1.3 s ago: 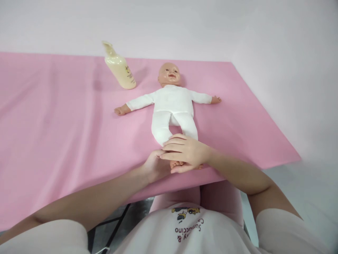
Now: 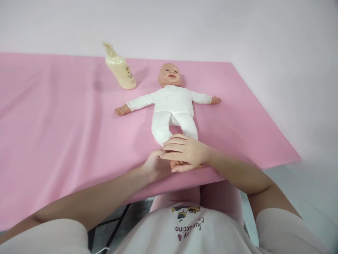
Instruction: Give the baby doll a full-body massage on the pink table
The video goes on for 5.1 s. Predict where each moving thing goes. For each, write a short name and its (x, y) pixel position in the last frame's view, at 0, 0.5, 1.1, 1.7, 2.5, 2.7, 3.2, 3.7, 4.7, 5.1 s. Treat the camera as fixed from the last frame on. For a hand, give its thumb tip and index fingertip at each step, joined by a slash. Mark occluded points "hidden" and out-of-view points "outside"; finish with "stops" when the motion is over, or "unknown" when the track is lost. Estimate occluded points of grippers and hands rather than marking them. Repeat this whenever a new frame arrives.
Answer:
left hand: (170, 157)/(181, 153) (170, 157)/(180, 153) (170, 157)/(179, 153) (170, 157)/(180, 154) (170, 157)/(181, 153) (171, 157)/(180, 154) (171, 157)/(184, 152) (171, 156)/(181, 147) (171, 156)/(177, 151) (172, 158)/(188, 151)

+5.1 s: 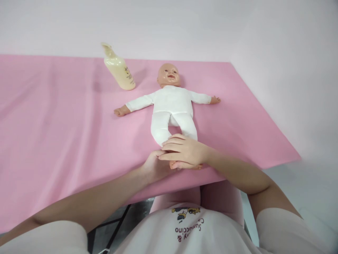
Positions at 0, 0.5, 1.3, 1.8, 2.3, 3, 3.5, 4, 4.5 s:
left hand: (172, 158)/(188, 151) (171, 158)/(189, 152) (170, 157)/(186, 150) (171, 157)/(187, 150) (171, 157)/(183, 149) (172, 157)/(182, 150) (172, 157)/(185, 149) (173, 158)/(178, 153) (173, 158)/(178, 153)

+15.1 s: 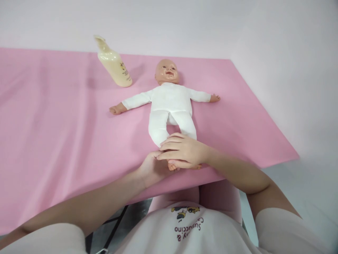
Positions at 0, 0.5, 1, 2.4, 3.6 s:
right hand: (167, 163)/(156, 160) (167, 162)/(156, 160) (167, 169)/(157, 161) (167, 174)/(156, 161) (167, 174)/(156, 160)

